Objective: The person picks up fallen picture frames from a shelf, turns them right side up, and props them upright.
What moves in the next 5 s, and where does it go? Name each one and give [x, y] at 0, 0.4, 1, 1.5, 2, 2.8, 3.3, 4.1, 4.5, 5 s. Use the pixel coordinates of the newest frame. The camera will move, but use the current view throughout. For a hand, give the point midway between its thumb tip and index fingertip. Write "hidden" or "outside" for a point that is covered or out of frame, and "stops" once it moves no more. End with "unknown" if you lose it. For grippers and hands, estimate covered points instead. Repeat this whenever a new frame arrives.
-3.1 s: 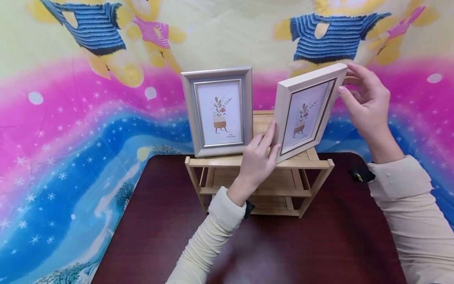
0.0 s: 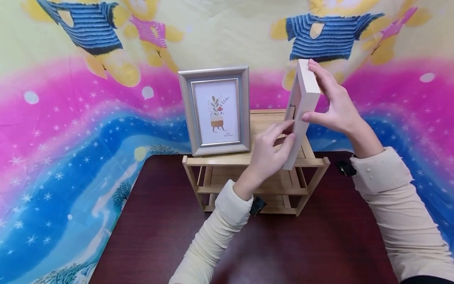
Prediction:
cream wooden picture frame: [300, 114] [299, 114] [298, 113] [295, 114] stops
left hand: [299, 128] [290, 128] [277, 124] [274, 131] [277, 133] [280, 131] [289, 138] [292, 137] stops
right hand: [307, 89] [306, 89] [303, 89] [296, 89] [292, 94] unknown

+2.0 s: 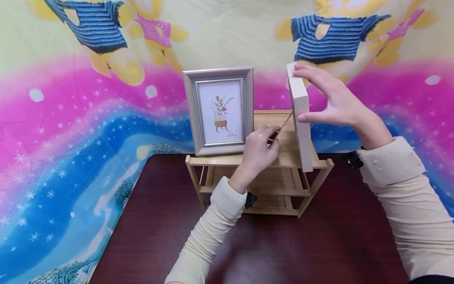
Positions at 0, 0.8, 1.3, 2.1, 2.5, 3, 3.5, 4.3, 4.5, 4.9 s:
left hand: [281, 134] [284, 132] [293, 139] [296, 138] [296, 138] [296, 136] [293, 133] [286, 131] [284, 130] [280, 129]

